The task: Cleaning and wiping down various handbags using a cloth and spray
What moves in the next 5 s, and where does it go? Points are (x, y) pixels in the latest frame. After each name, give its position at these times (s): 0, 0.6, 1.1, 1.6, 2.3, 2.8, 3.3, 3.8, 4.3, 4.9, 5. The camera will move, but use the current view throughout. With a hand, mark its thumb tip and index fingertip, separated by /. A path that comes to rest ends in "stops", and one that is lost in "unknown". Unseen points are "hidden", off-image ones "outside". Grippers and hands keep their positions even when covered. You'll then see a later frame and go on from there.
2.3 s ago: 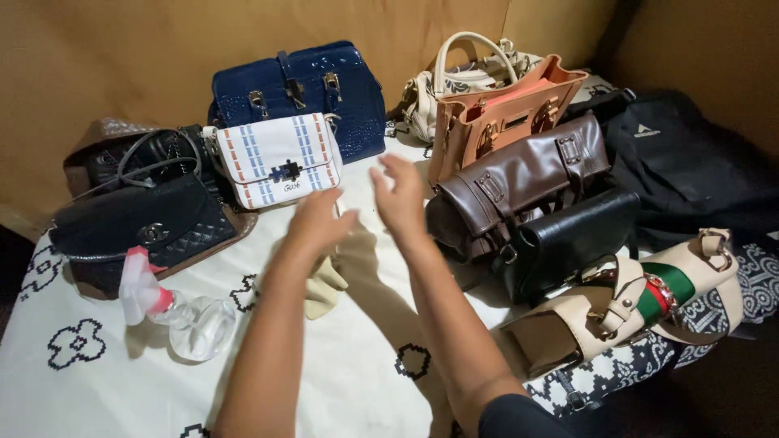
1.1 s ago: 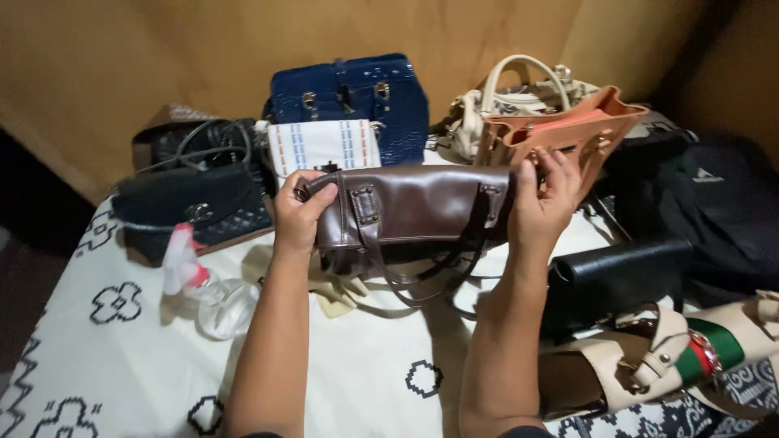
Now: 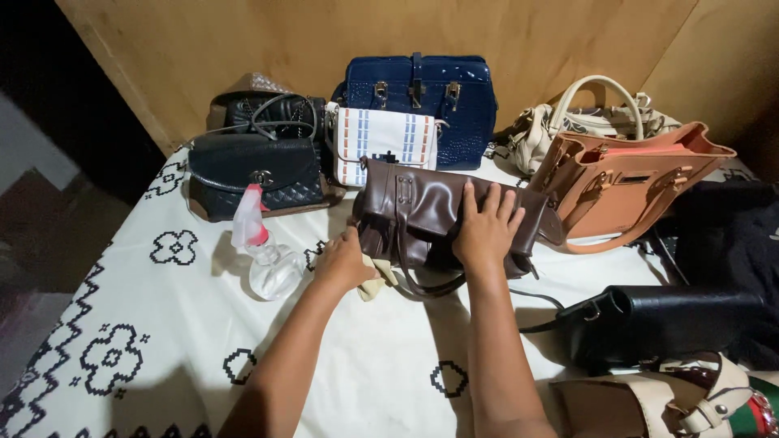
dark brown leather handbag: (444, 221) (433, 190) (420, 251) (414, 262) (418, 267) (419, 260) (420, 255) (408, 253) (408, 253) (412, 259) (407, 259)
pale yellow cleaning cloth: (376, 277) (358, 264) (366, 292) (398, 242) (427, 255) (414, 228) (433, 242) (455, 204) (440, 184) (458, 198) (455, 203)
left hand: (378, 277)/(351, 229) (344, 251)/(339, 242) (357, 291)/(360, 271) (391, 276)/(401, 250) (417, 266)/(419, 254) (404, 226)/(400, 206) (423, 255)/(421, 250) (451, 220)/(454, 212) (438, 205)/(440, 199) (453, 225)/(457, 224) (447, 225)/(453, 223)
right hand: (466, 232)/(469, 184) (519, 161)/(510, 139) (448, 171)/(446, 165) (445, 229)/(444, 223) (487, 234)/(496, 230) (498, 207)/(505, 184) (467, 258)/(476, 257) (458, 258)/(464, 260) (438, 257)/(459, 258) (458, 258)/(463, 259) (473, 256)/(475, 256)

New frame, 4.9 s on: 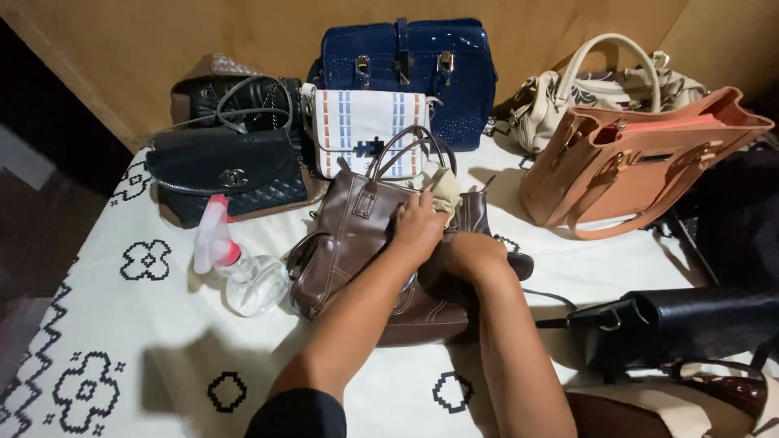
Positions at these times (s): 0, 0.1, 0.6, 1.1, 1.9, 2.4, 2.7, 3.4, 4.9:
pale yellow cleaning cloth: (443, 195) (440, 200) (442, 208) (447, 190) (369, 211) (383, 177) (417, 238) (400, 259) (348, 173)
left hand: (440, 221)/(444, 218) (434, 220)/(440, 218) (439, 223)/(447, 222) (454, 230)/(458, 214) (364, 214)/(362, 213) (382, 202)/(386, 182) (398, 265)/(417, 250) (386, 265)/(399, 247) (362, 199)/(364, 177)
right hand: (447, 258)/(452, 258) (463, 255)/(466, 253) (483, 225)/(484, 222) (476, 223)/(469, 213) (440, 236)/(431, 212) (441, 235)/(435, 210) (446, 223)/(446, 190) (441, 228)/(443, 194) (436, 227)/(439, 194)

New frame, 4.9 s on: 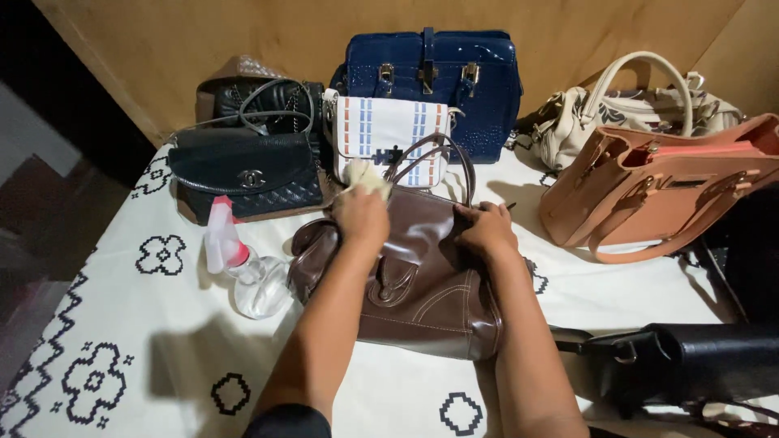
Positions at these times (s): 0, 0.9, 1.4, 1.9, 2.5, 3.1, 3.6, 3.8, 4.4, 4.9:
dark brown leather handbag: (404, 270) (401, 268) (403, 265) (403, 269) (400, 265) (399, 264) (398, 264) (396, 266) (394, 262) (391, 259)
pale yellow cleaning cloth: (365, 179) (385, 189) (402, 230) (346, 241) (398, 279) (456, 291) (405, 275) (361, 301) (451, 323) (488, 332)
left hand: (378, 206)/(381, 183) (396, 212)/(395, 210) (390, 265)/(407, 258) (348, 269)/(350, 260) (377, 303)/(381, 304) (428, 323)/(447, 312) (386, 308)/(399, 295) (349, 321)/(358, 312) (433, 361)/(448, 362) (464, 356)/(469, 347)

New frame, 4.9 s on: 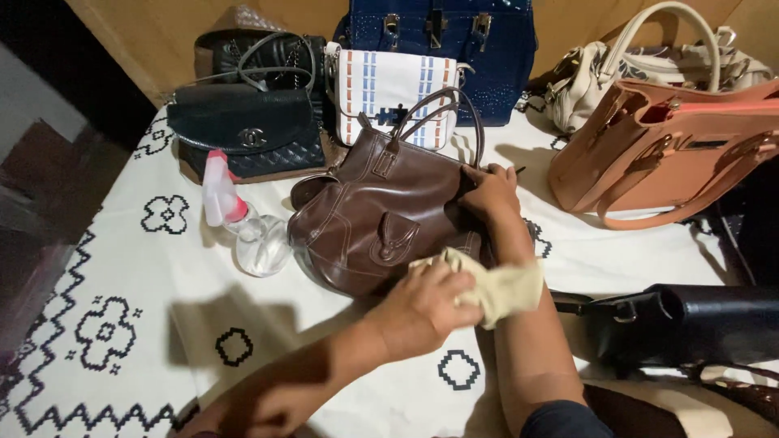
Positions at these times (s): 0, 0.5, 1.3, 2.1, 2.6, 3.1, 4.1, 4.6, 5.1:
dark brown leather handbag: (396, 219) (393, 222) (395, 212) (391, 209) (394, 210) (394, 218) (417, 227) (424, 204) (421, 193)
pale yellow cleaning cloth: (489, 286) (443, 282) (438, 292) (477, 281) (435, 311) (395, 279) (343, 200) (354, 128) (383, 131)
left hand: (464, 308)/(470, 300) (449, 330)/(448, 332) (437, 329)/(449, 316) (466, 326)/(483, 295) (412, 338)/(425, 333) (381, 304)/(389, 284) (330, 204)/(326, 192) (352, 156)/(334, 108) (385, 146)/(381, 116)
right hand: (454, 207)/(465, 166) (458, 197)/(464, 164) (455, 199)/(466, 158) (461, 192)/(464, 158) (456, 196)/(465, 157) (457, 197)/(464, 161) (377, 293)/(391, 256) (427, 182)/(443, 148) (469, 188)/(494, 155)

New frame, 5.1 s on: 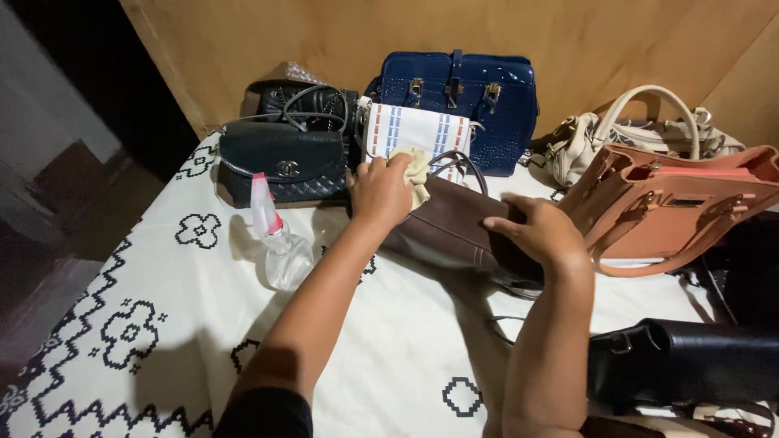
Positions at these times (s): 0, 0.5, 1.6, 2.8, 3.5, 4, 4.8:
dark brown leather handbag: (441, 229) (447, 227) (451, 217) (424, 257) (412, 264) stops
pale yellow cleaning cloth: (411, 174) (429, 179) (383, 162) (380, 164) (430, 228) (419, 235) (385, 193)
left hand: (412, 186)/(411, 161) (417, 189)/(420, 188) (394, 183)/(373, 149) (382, 181)/(378, 162) (412, 243)/(429, 229) (404, 238)/(414, 224) (377, 201)/(377, 194)
right hand: (484, 226)/(505, 201) (494, 212)/(505, 199) (501, 234)/(523, 188) (470, 221)/(485, 191) (463, 220)/(474, 190) (473, 219)/(475, 192) (493, 211)/(489, 192)

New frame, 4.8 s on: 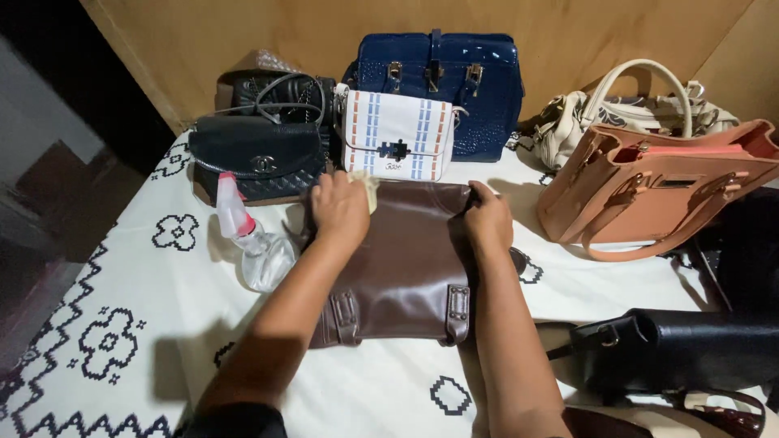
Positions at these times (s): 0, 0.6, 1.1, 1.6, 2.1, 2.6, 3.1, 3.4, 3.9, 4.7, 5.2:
dark brown leather handbag: (396, 259) (390, 264) (394, 265) (390, 279) (394, 265) (402, 250) (407, 253) (406, 252) stops
pale yellow cleaning cloth: (364, 190) (444, 238) (380, 217) (418, 239) (414, 300) (446, 306) (369, 242) (379, 211) (402, 297) (412, 301) (371, 260)
left hand: (356, 199)/(356, 192) (426, 276)/(454, 260) (363, 248)/(380, 230) (400, 256)/(418, 224) (399, 307)/(413, 305) (430, 318)/(444, 315) (349, 270)/(365, 259) (360, 232)/(374, 204) (382, 310)/(401, 303) (390, 318)/(409, 321) (349, 282)/(372, 268)
right hand: (478, 204)/(473, 184) (481, 201)/(474, 183) (482, 202)/(475, 184) (464, 207)/(465, 182) (479, 204)/(489, 187) (496, 196)/(511, 185) (413, 223)/(426, 192) (412, 221)/(424, 189) stops

